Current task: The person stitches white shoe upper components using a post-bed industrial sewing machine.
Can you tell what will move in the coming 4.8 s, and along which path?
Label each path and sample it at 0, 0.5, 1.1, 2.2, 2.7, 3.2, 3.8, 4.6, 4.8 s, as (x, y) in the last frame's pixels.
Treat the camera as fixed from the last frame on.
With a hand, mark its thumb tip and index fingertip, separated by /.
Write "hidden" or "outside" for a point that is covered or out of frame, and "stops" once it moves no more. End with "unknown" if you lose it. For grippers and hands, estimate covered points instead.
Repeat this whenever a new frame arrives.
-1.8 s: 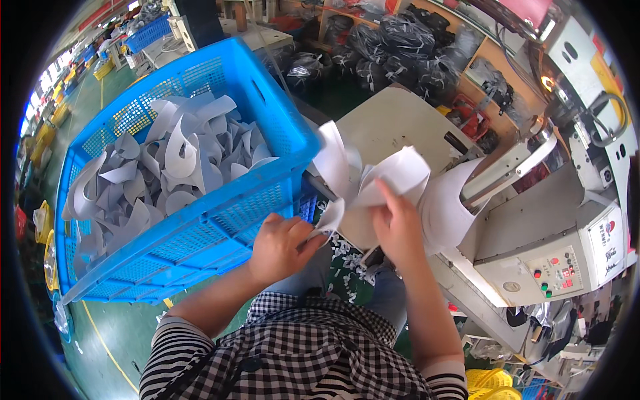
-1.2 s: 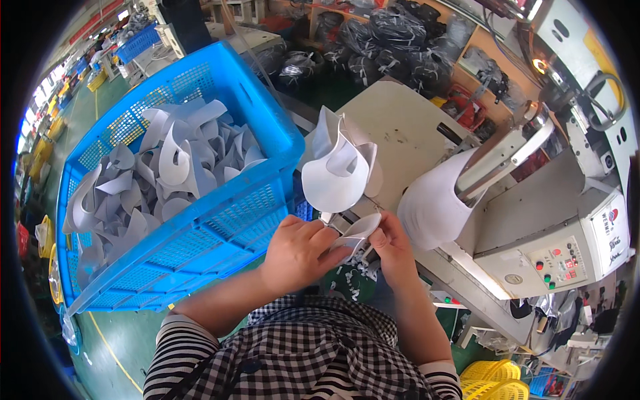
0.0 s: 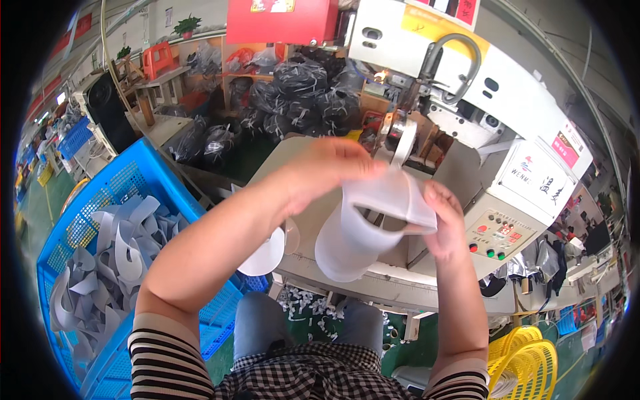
white shoe upper: (380, 212) (388, 161) (383, 172) (379, 188) (359, 219) (364, 239) (348, 242) stops
white shoe upper: (264, 254) (264, 254) (264, 254) (264, 254) (264, 254) (264, 254) (284, 230) (333, 297) (365, 350)
left hand: (385, 167)/(375, 175) (376, 105)/(380, 109) (374, 111)/(381, 127) (365, 124)/(376, 145) (343, 163)/(344, 176) (343, 219)/(337, 206) (277, 224)/(284, 223) (271, 188)/(270, 193) (278, 171)/(277, 175)
right hand: (429, 192)/(419, 195) (425, 131)/(418, 129) (422, 137)/(412, 140) (421, 153)/(403, 159) (401, 189)/(387, 199) (398, 240)/(396, 246) (294, 236)/(303, 236) (347, 321)/(344, 321) (403, 341)/(400, 346)

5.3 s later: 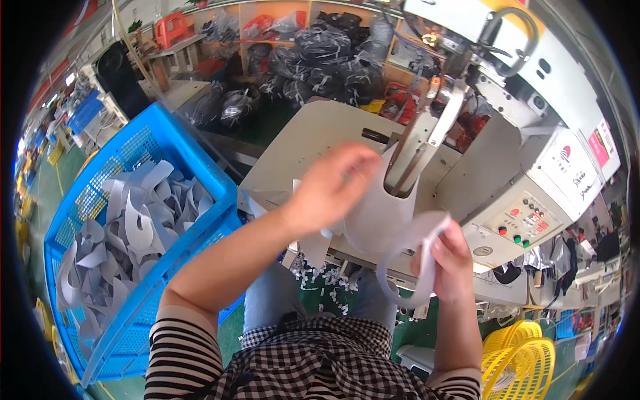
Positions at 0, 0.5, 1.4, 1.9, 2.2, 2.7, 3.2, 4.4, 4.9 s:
white shoe upper: (412, 258) (431, 161) (428, 134) (427, 144) (426, 149) (414, 157) (386, 205) (381, 212) (381, 212)
white shoe upper: hidden hidden hidden hidden hidden hidden (312, 200) (303, 223) (341, 166)
white shoe upper: hidden hidden hidden hidden hidden hidden hidden (262, 217) (257, 301)
left hand: (367, 168)/(368, 160) (423, 103)/(419, 110) (418, 74)/(425, 87) (406, 87)/(408, 107) (407, 90)/(411, 110) (384, 103)/(394, 121) (379, 146)/(369, 152) (287, 260)/(282, 253) (252, 266)/(271, 268)
right hand: (436, 241)/(430, 217) (474, 142)/(463, 144) (465, 106)/(459, 111) (462, 129)/(453, 132) (462, 131)/(451, 130) (451, 136)/(433, 137) (427, 165)/(420, 177) (315, 190)/(314, 182) (351, 152)/(346, 144)

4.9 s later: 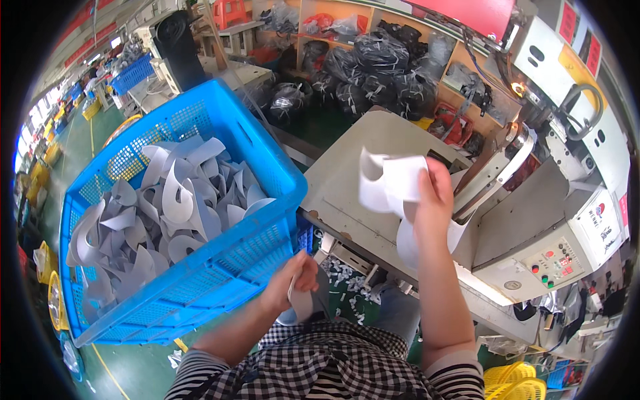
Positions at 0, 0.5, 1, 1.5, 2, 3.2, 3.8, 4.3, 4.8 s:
white shoe upper: (404, 180) (437, 265) (511, 357) (445, 288) (396, 259) (492, 193) (492, 169) (480, 176) (482, 178)
white shoe upper: (299, 298) (342, 258) (319, 271) (288, 257) (364, 289) (426, 173) (444, 163) (423, 184) (428, 188)
white shoe upper: (375, 188) (389, 225) (367, 202) (409, 228) stops
left hand: (302, 262)/(319, 267) (351, 216)/(351, 219) (333, 194)/(337, 198) (353, 236)/(347, 209) (380, 243)/(380, 241) (506, 142)/(497, 141) (494, 109)/(492, 114) (480, 127)/(479, 139) (481, 131)/(482, 143)
right hand: (424, 171)/(419, 162) (473, 285)/(479, 274) (542, 349)/(545, 346) (481, 285)/(485, 273) (416, 288)/(416, 277) (530, 183)/(519, 177) (530, 151)/(516, 136) (520, 173)/(510, 176) (516, 175)/(508, 179)

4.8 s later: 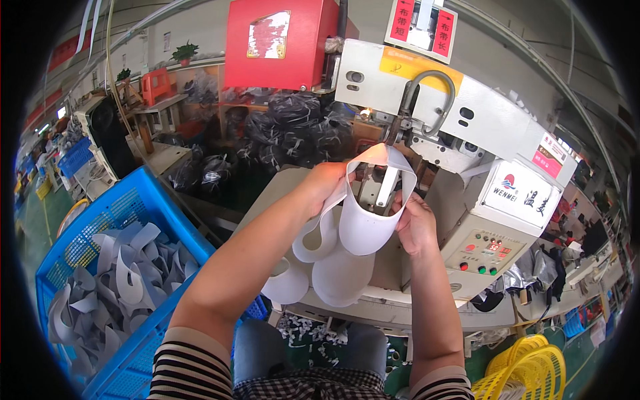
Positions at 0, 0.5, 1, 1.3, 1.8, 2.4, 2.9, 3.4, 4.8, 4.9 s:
white shoe upper: (374, 205) (371, 216) (356, 238) (348, 259) (348, 261) (347, 267) (347, 267) (347, 267) (347, 267) hidden
white shoe upper: (317, 232) (324, 254) (308, 267) (301, 272) (352, 263) (378, 194) (378, 192) (372, 199) (365, 228) (355, 243)
left hand: (355, 165)/(358, 175) (349, 172)/(359, 186) (339, 209)/(341, 215) (331, 228)/(329, 234) (326, 193)/(357, 209) (363, 154)/(361, 152) (365, 145)/(374, 148) (355, 153)/(358, 168) (340, 186)/(340, 195) (340, 202)/(333, 208)
right hand: (408, 190)/(400, 197) (410, 187)/(396, 197) (389, 213)/(382, 219) (388, 238)/(387, 243) (346, 267)/(348, 244) (421, 172)/(423, 177) (416, 165)/(408, 160) (411, 185)/(405, 188) (410, 202)/(394, 209) (394, 212)/(387, 220)

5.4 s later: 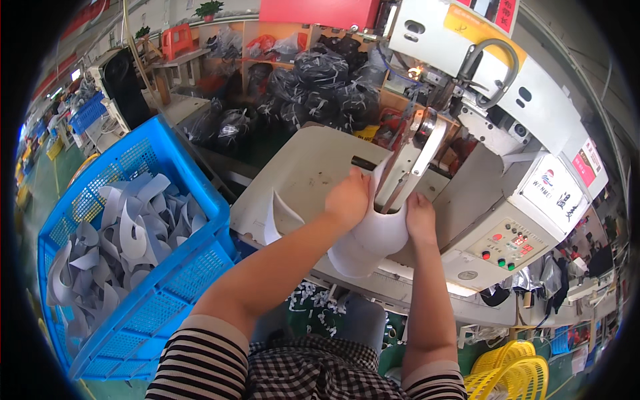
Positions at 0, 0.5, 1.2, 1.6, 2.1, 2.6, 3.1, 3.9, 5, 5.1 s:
white shoe upper: (280, 220) (286, 252) (380, 215) (415, 168) (413, 161) (411, 166) (406, 167) (378, 216) (368, 230) (368, 230)
left hand: (366, 180)/(357, 179) (280, 217)/(278, 202) (416, 162)/(404, 173) (419, 128)/(409, 123) (415, 113)/(414, 116) (409, 107)/(424, 120) (396, 107)/(412, 121) (373, 152)/(369, 164) (324, 270)/(325, 251) (207, 210)/(208, 208)
right hand: (415, 193)/(411, 198) (335, 283)/(342, 279) (424, 201)/(415, 200) (457, 152)/(457, 150) (455, 138)/(446, 132) (451, 146)/(444, 151) (446, 149)/(440, 154) (423, 188)/(414, 192) (375, 281)/(388, 273) (353, 303)/(366, 289)

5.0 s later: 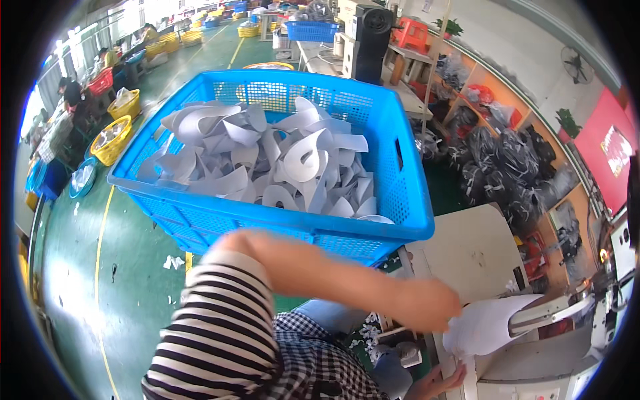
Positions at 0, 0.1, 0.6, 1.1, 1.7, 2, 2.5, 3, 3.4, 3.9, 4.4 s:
bunch of white shoe uppers: (308, 160) (308, 160) (310, 162) (310, 131) (434, 211) (449, 243) (467, 274) (443, 292) (442, 290) (440, 303) (440, 299)
left hand: (444, 329)/(453, 315) (417, 214)/(412, 210) (321, 177)/(308, 171) (325, 91)/(330, 91) (486, 237)/(483, 192) (456, 215)/(450, 212) (481, 227)/(481, 224) (463, 261)/(457, 252) (460, 270)/(449, 265) (457, 254)/(457, 244) (451, 230)/(454, 228)
right hand: (447, 362)/(461, 364) (419, 364)/(437, 362) (401, 366)/(406, 360) (406, 300)/(406, 293) (439, 244)/(445, 228) (458, 272)/(452, 248) (441, 337)/(451, 319) (434, 307)/(445, 295) (430, 307)/(437, 297) (401, 387)/(413, 376) (385, 399)/(394, 391)

